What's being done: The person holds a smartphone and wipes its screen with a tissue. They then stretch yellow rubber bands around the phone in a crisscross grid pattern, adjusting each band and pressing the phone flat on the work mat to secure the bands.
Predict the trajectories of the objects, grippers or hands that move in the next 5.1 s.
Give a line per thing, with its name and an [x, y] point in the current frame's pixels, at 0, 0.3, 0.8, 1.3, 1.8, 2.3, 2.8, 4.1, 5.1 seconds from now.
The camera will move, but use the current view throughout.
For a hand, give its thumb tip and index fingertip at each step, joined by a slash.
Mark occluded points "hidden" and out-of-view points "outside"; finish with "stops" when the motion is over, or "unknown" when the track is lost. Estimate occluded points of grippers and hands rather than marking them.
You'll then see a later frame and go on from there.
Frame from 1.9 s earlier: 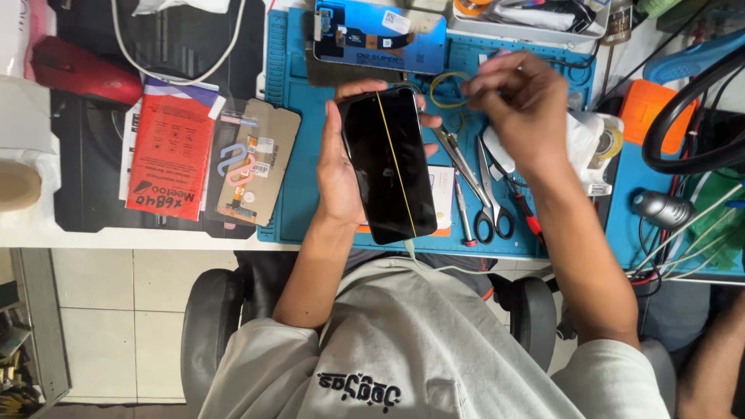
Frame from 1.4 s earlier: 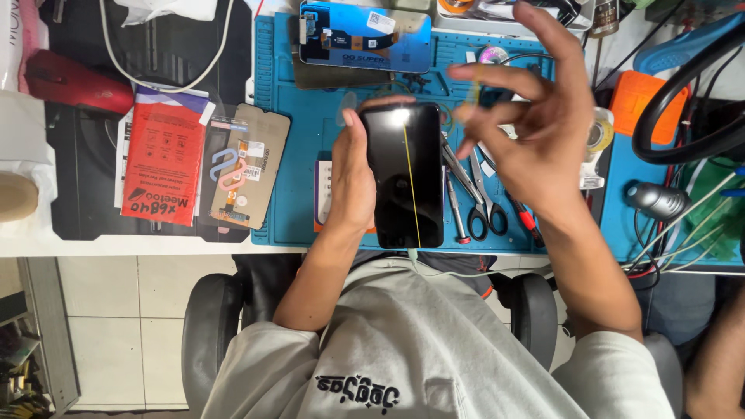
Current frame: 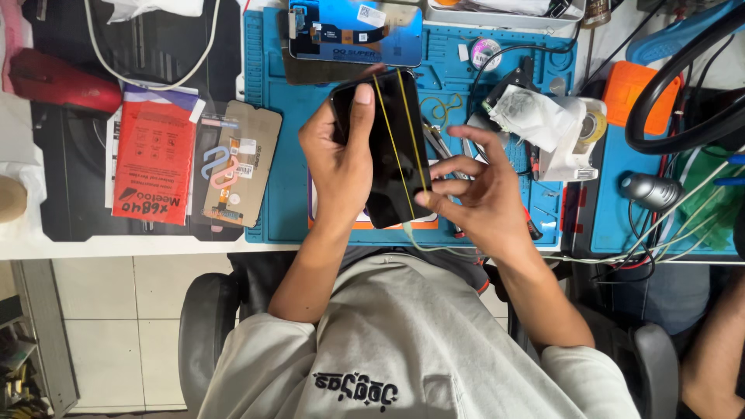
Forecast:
black smartphone: [385, 149] [374, 144] [353, 176] [347, 167] [370, 170] [390, 175] [390, 179] [401, 185] [396, 160]
yellow rubber band: [393, 148] [383, 144] [357, 176] [349, 167] [375, 172] [398, 183] [400, 189] [409, 191] [403, 163]
yellow rubber band: [412, 134] hidden hidden hidden [444, 105] [439, 88] [442, 101] [422, 173] [407, 146]
pale green charging cable: [442, 250] [440, 246] [431, 268] [425, 260] [435, 260] [443, 258] [440, 256] [425, 256] [470, 259]
left hand: [366, 95]/[379, 79] [356, 93]/[371, 77] [314, 130]/[335, 130] [302, 115]/[331, 110] [351, 116]/[348, 102] [390, 129]/[382, 111] [394, 135]/[386, 115] [409, 153]/[396, 129] [377, 110]/[369, 95]
right hand: [427, 197]/[455, 132] [454, 181]/[468, 145] [452, 113]/[448, 102] [431, 130]/[434, 127] [449, 99]/[442, 86] [466, 107]/[466, 59] [477, 124]/[474, 90] [407, 203]/[490, 50] [437, 201]/[483, 122]

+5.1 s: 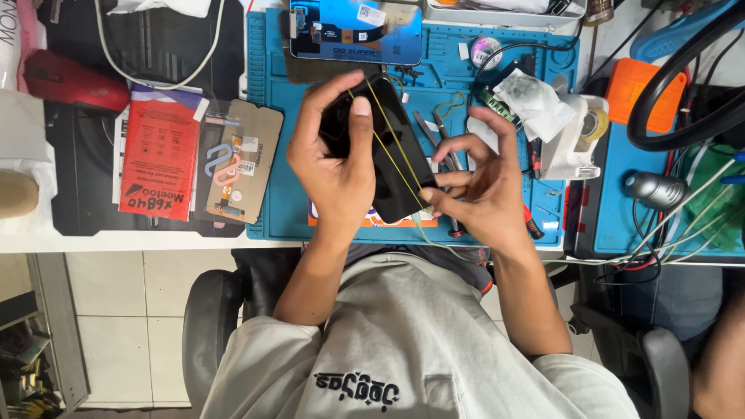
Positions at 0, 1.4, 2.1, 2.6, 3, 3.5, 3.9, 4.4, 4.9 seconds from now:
black smartphone: [381, 151] [382, 151] [359, 158] [345, 171] [372, 188] [422, 203] [453, 180] [455, 169] [465, 170]
yellow rubber band: [388, 155] [380, 157] [354, 160] [345, 173] [379, 185] [417, 191] [443, 183] [453, 150] [467, 146]
yellow rubber band: [397, 140] [394, 145] [368, 150] [359, 163] [393, 176] [412, 167] [429, 184] [434, 149] [442, 154]
yellow rubber band: [449, 107] [449, 107] [449, 107] [431, 114] [430, 94] [505, 105] [548, 81] [563, 108] [505, 126]
pale green charging cable: [454, 250] [451, 262] [440, 265] [432, 284] [448, 300] [472, 328] [468, 308] [472, 271] [472, 260]
left hand: [362, 101]/[353, 86] [332, 93]/[342, 76] [304, 104]/[303, 71] [281, 110]/[338, 99] [304, 120]/[393, 107] [388, 140]/[424, 154] [441, 151]/[440, 130] [461, 156]/[441, 119] [470, 167]/[448, 112]
right hand: [428, 195]/[472, 115] [429, 222]/[442, 184] [426, 200]/[426, 182] [444, 112]/[435, 106] [443, 95]/[437, 81] [521, 83]/[523, 65] [538, 92]/[547, 59] [575, 107]/[590, 49] [476, 174]/[570, 28]

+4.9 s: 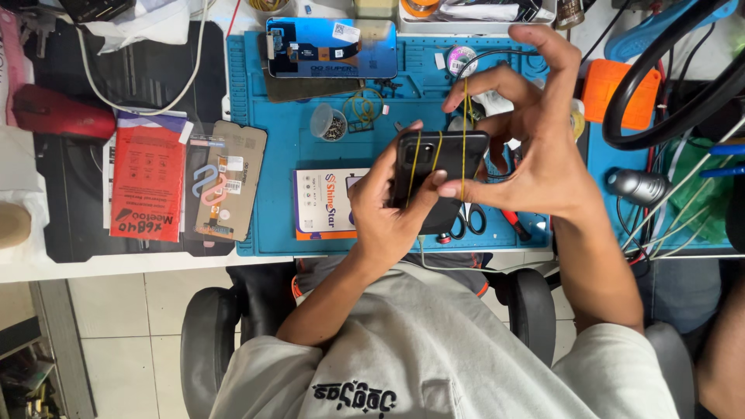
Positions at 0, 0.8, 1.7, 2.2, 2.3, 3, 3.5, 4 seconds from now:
black smartphone: [436, 180] [386, 136] [340, 140] [339, 138] [339, 138] [348, 155] [354, 164] [354, 165]
yellow rubber band: [436, 157] [382, 139] [346, 140] [343, 140] [343, 142] [350, 157] [355, 166] [359, 167]
yellow rubber band: [413, 166] [356, 127] [361, 126] [356, 127] [357, 127] [363, 144] [372, 153] [375, 154]
yellow rubber band: [464, 140] [407, 131] [327, 157] [323, 160] [323, 161] [333, 177] [340, 189] [339, 186]
pale green charging cable: [448, 269] [445, 255] [437, 241] [437, 236] [438, 238] hidden hidden [437, 266]
left hand: [442, 178]/[416, 125] [383, 123]/[354, 90] [254, 121]/[329, 74] [249, 127]/[328, 69] [250, 128]/[327, 70] [255, 146]/[324, 82] [263, 153]/[319, 83] [266, 149]/[328, 83]
right hand: [445, 185]/[517, 43] [424, 197]/[466, 134] [412, 235]/[416, 220] [412, 229]/[419, 216] [411, 231]/[419, 219] [416, 220]/[413, 213] [414, 230]/[410, 222] [426, 217]/[424, 206]

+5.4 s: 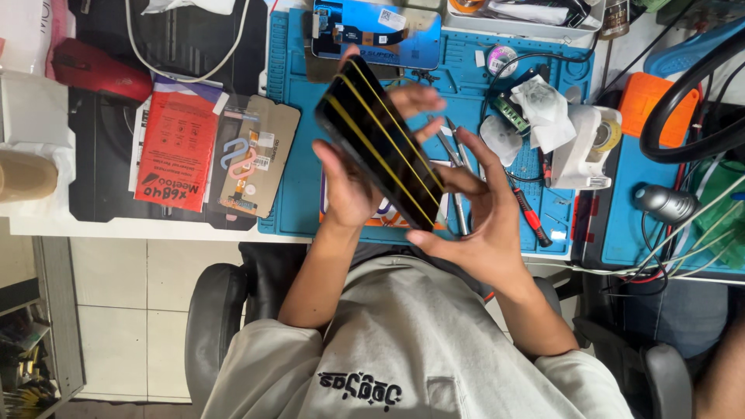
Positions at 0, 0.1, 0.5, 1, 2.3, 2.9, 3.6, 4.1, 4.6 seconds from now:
black smartphone: [382, 145] [388, 152] [344, 172] [343, 144] [504, 168] [514, 183] [492, 167] [516, 175] [531, 188]
yellow rubber band: [388, 149] [391, 147] [369, 146] [345, 144] [508, 166] [513, 185] [487, 170] [511, 181] [507, 191]
yellow rubber band: [398, 128] [397, 138] [362, 143] [325, 149] [501, 159] [499, 177] [464, 168] [490, 187] [488, 192]
yellow rubber band: [375, 157] [382, 153] [375, 146] [367, 138] [520, 174] [528, 192] [515, 171] [535, 178] [529, 195]
yellow rubber band: hidden [406, 93] [406, 93] [397, 97] [585, 155] [534, 186] [608, 122] [615, 137] [551, 182]
pale green charging cable: hidden hidden [470, 265] [435, 278] [468, 271] [477, 268] [518, 296] [516, 269] [476, 262]
left hand: [315, 156]/[361, 66] [352, 173]/[387, 84] [348, 194]/[338, 112] [306, 167]/[329, 107] [477, 166]/[506, 173] [493, 162]/[510, 193] [436, 130]/[539, 151] [470, 184]/[525, 156] [525, 187]/[522, 193]
right hand: [410, 238]/[459, 133] [424, 245]/[453, 139] [424, 226]/[397, 147] [409, 104]/[404, 95] [564, 175]/[712, 12] [564, 207]/[599, 47] [669, 134]/[740, 43] [579, 174]/[710, 48] [555, 185]/[542, 165]

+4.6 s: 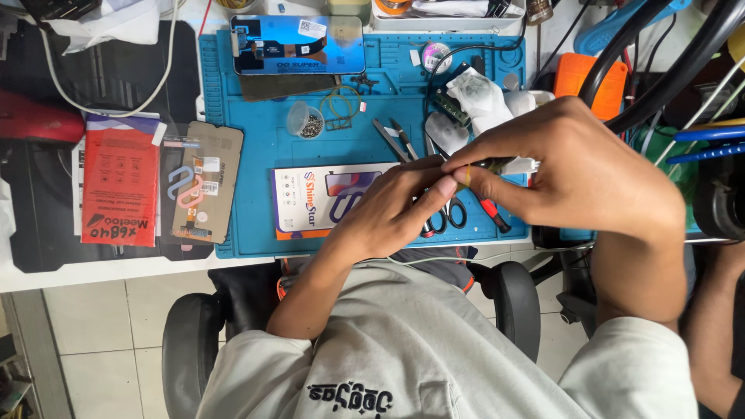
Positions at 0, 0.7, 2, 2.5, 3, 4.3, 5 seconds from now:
black smartphone: [460, 180] [449, 195] [391, 184] [387, 186] [336, 190] [351, 177] [426, 191]
yellow rubber band: [440, 187] [443, 197] [396, 183] [391, 186] [341, 190] [357, 176] [404, 181]
yellow rubber band: [422, 189] [425, 194] [417, 182] [412, 186] [362, 187] [377, 173] [418, 182]
yellow rubber band: [461, 188] [463, 207] [371, 186] [366, 186] [316, 195] [335, 181] [388, 180]
yellow rubber band: [468, 175] [477, 168] [393, 137] [387, 137] [324, 147] [342, 130] [408, 141]
yellow rubber band: [342, 102] [342, 102] [342, 102] [342, 102] [342, 102] [448, 27] [437, 189]
pale green charging cable: [419, 261] [420, 295] [435, 299] [429, 297] [407, 296] [406, 286] [418, 276]
left hand: [450, 182]/[456, 186] [430, 153]/[474, 192] [337, 137]/[439, 144] [333, 135]/[432, 139] [277, 148]/[373, 152] [301, 153]/[377, 131] [414, 185]/[432, 185]
right hand: [475, 177]/[461, 158] [502, 200]/[465, 113] [438, 125]/[408, 95] [438, 121]/[416, 103] [423, 103]/[399, 74] [456, 10]/[445, 2] [445, 207]/[375, 91]

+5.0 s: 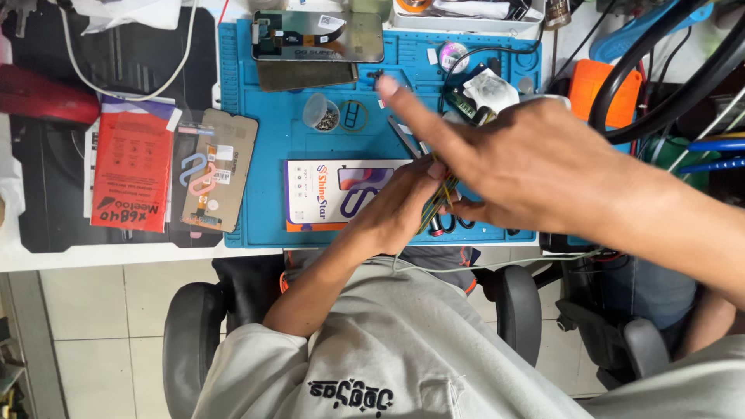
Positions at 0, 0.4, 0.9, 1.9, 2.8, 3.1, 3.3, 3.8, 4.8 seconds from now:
black smartphone: [442, 186] [448, 175] [399, 138] [456, 188] [450, 200] [443, 188] [433, 169] [349, 143] [338, 132]
yellow rubber band: [423, 174] [447, 178] [401, 140] hidden [446, 207] [440, 194] [434, 169] [354, 143] [344, 132]
yellow rubber band: [437, 176] [459, 182] [422, 140] hidden [457, 212] [455, 204] [450, 182] [373, 137] [363, 125]
yellow rubber band: [407, 173] [436, 174] [376, 142] hidden [431, 203] [420, 187] [411, 156] [331, 150] [321, 141]
yellow rubber band: [430, 135] [465, 143] [393, 90] hidden [492, 188] [487, 162] [460, 124] [334, 93] [323, 90]
yellow rubber band: [449, 186] [451, 186] [425, 154] [492, 174] [451, 195] [446, 182] [433, 168] [349, 138] [339, 135]
pale green charging cable: [431, 270] [433, 267] [447, 264] [423, 256] [398, 265] [405, 282] [407, 286] [417, 259] [411, 240]
left hand: [432, 180]/[448, 181] [416, 174]/[450, 165] [350, 128]/[432, 114] [428, 201]/[446, 166] [439, 182]/[456, 189] [421, 147]/[465, 188] [400, 130]/[466, 163] [305, 138]/[376, 122] [291, 138]/[360, 108]
right hand: [465, 202]/[405, 80] [472, 195]/[467, 16] [522, 172]/[537, 78] [481, 179]/[469, 161] [446, 173]/[453, 180] [437, 138]/[431, 151] [447, 66]/[429, 83] [452, 50]/[438, 40] [387, 98]/[381, 84]

